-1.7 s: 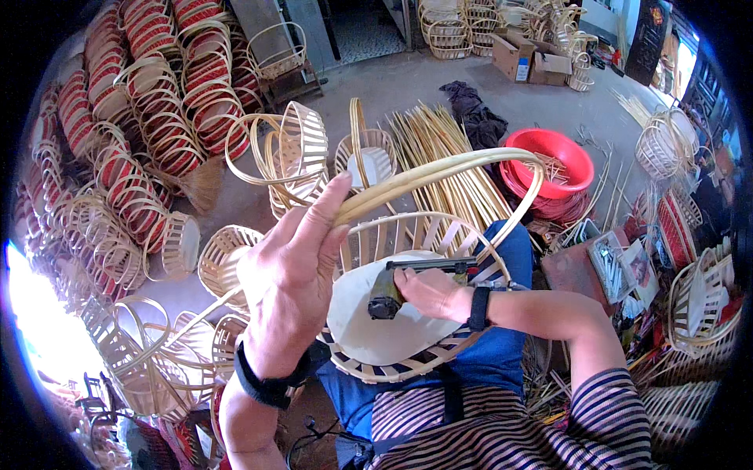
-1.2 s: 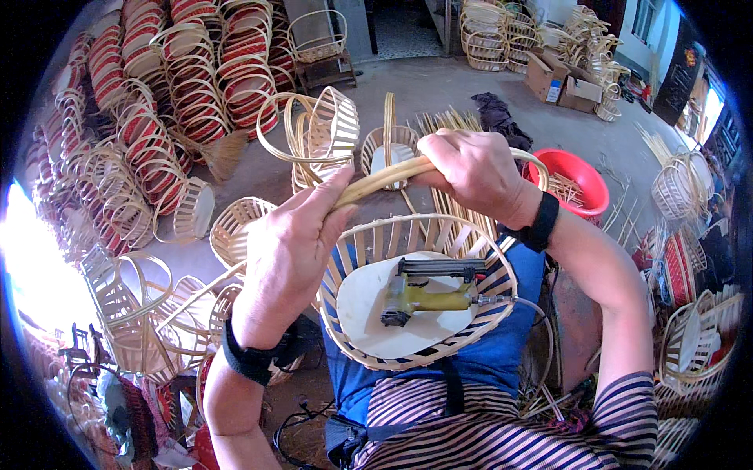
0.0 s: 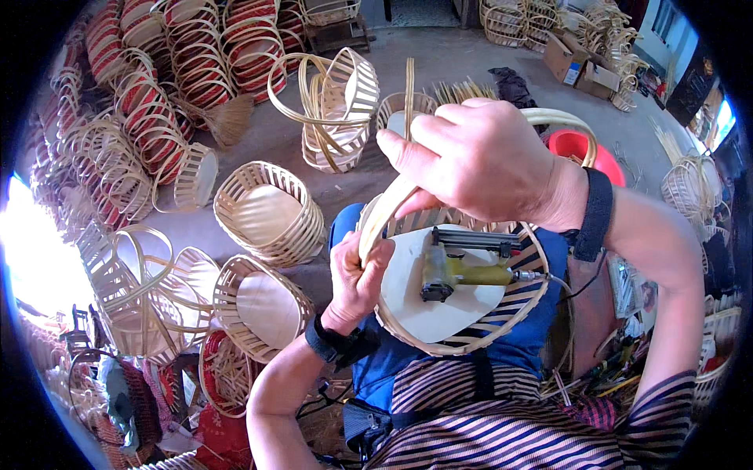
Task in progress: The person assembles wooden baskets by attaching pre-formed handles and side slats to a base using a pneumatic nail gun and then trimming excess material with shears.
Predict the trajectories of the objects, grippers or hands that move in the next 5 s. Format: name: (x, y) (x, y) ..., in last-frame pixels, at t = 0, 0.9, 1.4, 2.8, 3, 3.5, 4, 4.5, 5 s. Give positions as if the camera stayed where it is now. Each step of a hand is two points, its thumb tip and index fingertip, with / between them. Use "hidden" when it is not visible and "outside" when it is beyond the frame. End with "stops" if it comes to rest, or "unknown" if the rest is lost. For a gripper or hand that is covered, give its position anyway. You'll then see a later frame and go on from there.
oval slatted basket with handle: (453, 276) (463, 257) (460, 257) (460, 270) (459, 273) (436, 256) (401, 241) (362, 274) (353, 297)
olive-gold pneumatic nail gun: (456, 268) (440, 267) (518, 233) (525, 274) (521, 268) (621, 240) (590, 312) (598, 298) (598, 298)
left hand: (396, 240)/(387, 252) (392, 236)/(386, 236) (421, 201)/(408, 208) (445, 183)/(437, 175) (446, 183)/(438, 175) (360, 229)/(361, 236) (354, 179)/(339, 204) (300, 228)/(299, 230) (266, 252)/(236, 220)
right hand: (420, 196)/(408, 134) (467, 283)/(457, 250) (525, 264)/(514, 222) (524, 294)/(517, 223) (517, 294)/(518, 216) (617, 239)/(612, 225) (595, 309)/(591, 310) (554, 294)/(559, 285) (485, 289)/(488, 279)

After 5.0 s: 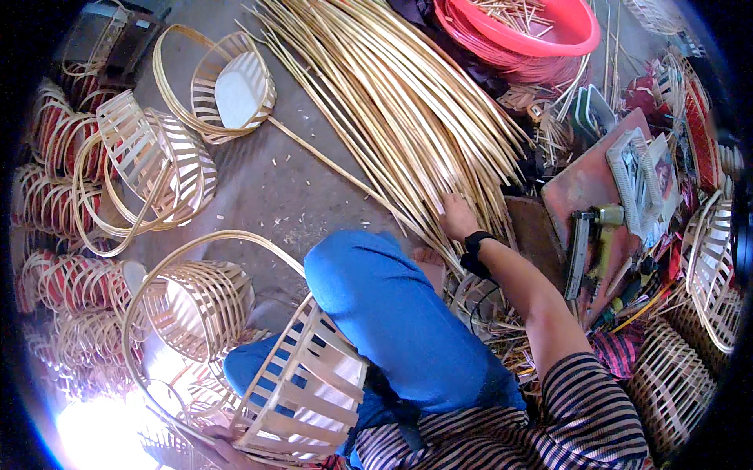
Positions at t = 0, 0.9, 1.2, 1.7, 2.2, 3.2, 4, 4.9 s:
oval slatted basket with handle: (300, 382) (314, 366) (330, 355) (350, 353) (333, 331) (311, 317) (337, 332) (342, 334)
yellow pneumatic nail gun: (624, 300) (624, 300) (624, 300) (624, 300) (624, 300) (624, 300) (654, 252) (415, 457)
long bamboo strip: hidden hidden (465, 32) (234, 283) (192, 290) (155, 310) (241, 313) (261, 298)
left hand: (221, 433)/(191, 424) (249, 416)/(223, 387) (284, 369)/(248, 343) (320, 327)/(289, 300) (184, 280)/(211, 237) (315, 341)/(253, 304) (341, 333)/(283, 298) (365, 324)/(303, 296)
right hand: (449, 208)/(449, 191) (466, 224)/(463, 211) (504, 125)/(510, 96) (395, 405)/(396, 395) (365, 351)/(377, 348) (516, 245)/(509, 237) (644, 225)/(646, 219) (468, 393)/(453, 385)

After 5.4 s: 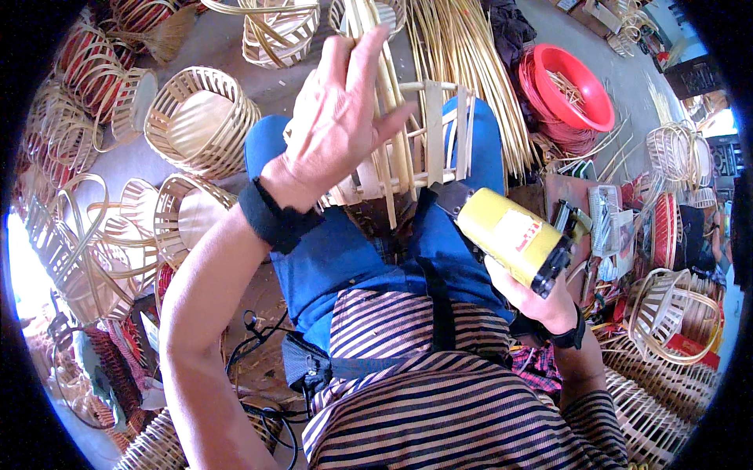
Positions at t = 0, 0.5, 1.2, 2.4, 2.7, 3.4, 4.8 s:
oval slatted basket with handle: (400, 141) (401, 143) (412, 136) (420, 131) (425, 129) (440, 132) (404, 135)
yellow pneumatic nail gun: (508, 235) (484, 246) (475, 242) (463, 225) (461, 222) (466, 221) (492, 228)
long bamboo strip: (371, 76) (374, 91) (375, 59) (386, 50) (391, 48) (404, 45) (390, 100)
left hand: (409, 93)/(394, 18) (404, 69)/(410, 15) (407, 134)/(426, 45) (423, 135)/(433, 46) (428, 132)/(438, 42) (435, 137)/(442, 48) (389, 43)/(398, 2)
right hand: (506, 267)/(495, 227) (480, 271)/(477, 216) (469, 252)/(471, 198) (469, 238)/(467, 227) (475, 239)/(476, 222) (481, 242)/(484, 213) (477, 256)/(478, 233)

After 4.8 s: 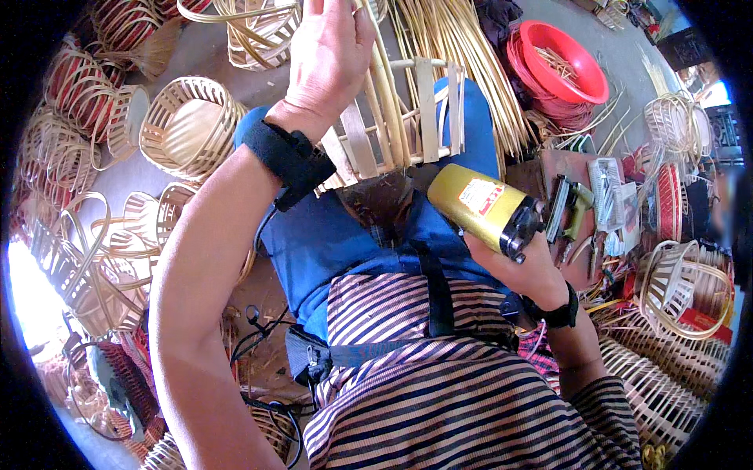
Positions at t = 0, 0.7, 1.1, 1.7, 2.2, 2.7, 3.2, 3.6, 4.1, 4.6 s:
oval slatted basket with handle: (388, 121) (396, 123) (401, 124) (398, 128) (375, 160) (379, 158) (344, 136) (312, 146) (388, 66) (438, 67)
olive-gold pneumatic nail gun: (573, 206) (573, 206) (573, 206) (573, 206) (573, 206) (573, 206) (573, 206) (573, 206) (569, 200) (655, 191)
yellow pneumatic nail gun: (480, 206) (471, 207) (475, 210) (504, 195) (526, 136) (505, 148) (573, 191) (588, 253) (592, 262) (592, 262)
long bamboo strip: (371, 88) (386, 95) (392, 95) (387, 92) (377, 45) (381, 43) outside (204, 5) outside outside
left hand: (363, 32)/outside (384, 36)/outside (392, 39)/outside (395, 21)/outside (401, 26)/(419, 56) (412, 33)/(421, 62) (281, 29)/outside outside outside outside
right hand: (476, 237)/(475, 214) (468, 246)/(469, 214) (468, 247)/(471, 219) (486, 228)/(486, 198) (488, 179)/(484, 148) (472, 189)/(472, 159) (547, 207)/(547, 190) (578, 266)/(602, 257) (551, 207)/(565, 206) (574, 180)/(567, 184)

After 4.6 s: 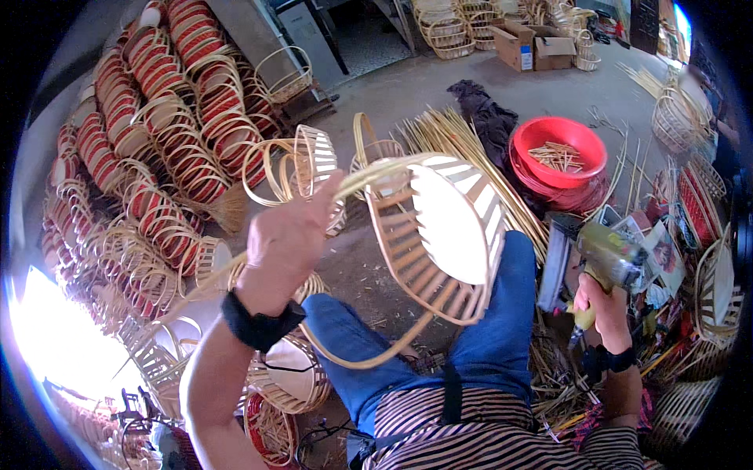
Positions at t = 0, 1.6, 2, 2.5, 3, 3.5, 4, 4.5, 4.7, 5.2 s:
oval slatted basket with handle: (433, 235) (424, 233) (428, 292) (433, 291) (425, 295) (425, 296) (423, 287) (402, 297) stops
olive-gold pneumatic nail gun: (594, 264) (562, 236) (602, 299) (604, 275) (604, 275) (604, 275) (604, 275) (604, 275) (604, 275) (601, 293)
long bamboo strip: (341, 192) (316, 162) (322, 144) (340, 126) (330, 216) (344, 218) (330, 210) (340, 218) (344, 221) (339, 226)
left hand: (334, 202)/(344, 166) (318, 170)/(315, 155) (428, 215)/(446, 191) (434, 187)/(427, 178) (327, 215)/(318, 207) (343, 224)/(333, 194) (276, 251)/(268, 243) (322, 245)/(330, 206) (320, 248)/(326, 211) (318, 248)/(321, 213)
right hand: (585, 269)/(583, 275) (562, 241)/(551, 230) (609, 286)/(604, 290) (441, 217)/(448, 198) (432, 214)/(448, 210) (438, 220)/(451, 209) (438, 186)/(462, 172) (437, 197)/(447, 186) (435, 207)/(442, 193) (605, 302)/(618, 293)

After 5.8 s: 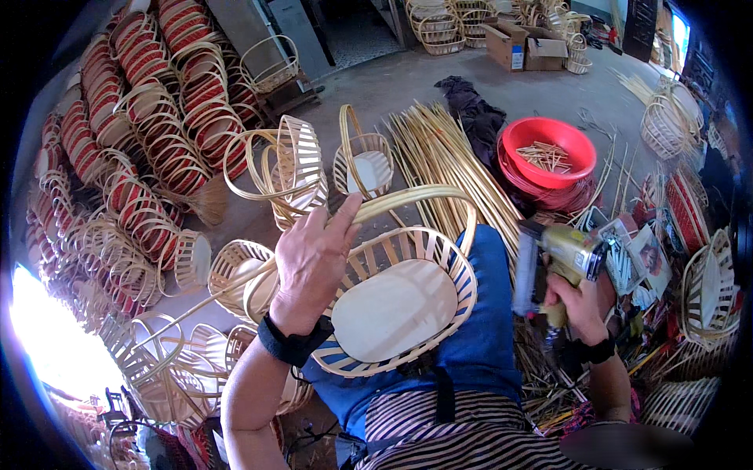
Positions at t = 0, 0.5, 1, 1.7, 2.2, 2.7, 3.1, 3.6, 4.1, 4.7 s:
oval slatted basket with handle: (394, 300) (387, 300) (384, 301) (374, 306) (376, 307) (376, 312) (376, 320) (377, 316) (384, 318) (389, 307)
olive-gold pneumatic nail gun: (562, 264) (496, 250) (493, 245) (452, 262) (453, 264) (395, 303) (386, 321) stops
long bamboo strip: (365, 208) (369, 207) (362, 200) (331, 212) (339, 212) (320, 214) (296, 218) (292, 233) (305, 253) (318, 236)
left hand: (360, 221)/(363, 188) (362, 222)/(364, 187) (355, 218)/(354, 184) (327, 230)/(318, 192) (341, 223)/(330, 190) (341, 211)/(289, 161) (313, 213)/(278, 170) (287, 247)/(273, 217) (328, 298)/(327, 284) (329, 272)/(328, 268)
right hand: (557, 266)/(555, 267) (484, 269)/(476, 249) (479, 263)/(473, 247) (441, 289)/(435, 267) (442, 289)/(426, 260) (415, 301)/(414, 290) (314, 257)/(302, 173) (323, 219)/(318, 182) (325, 267)/(306, 210) (327, 244)/(329, 197)

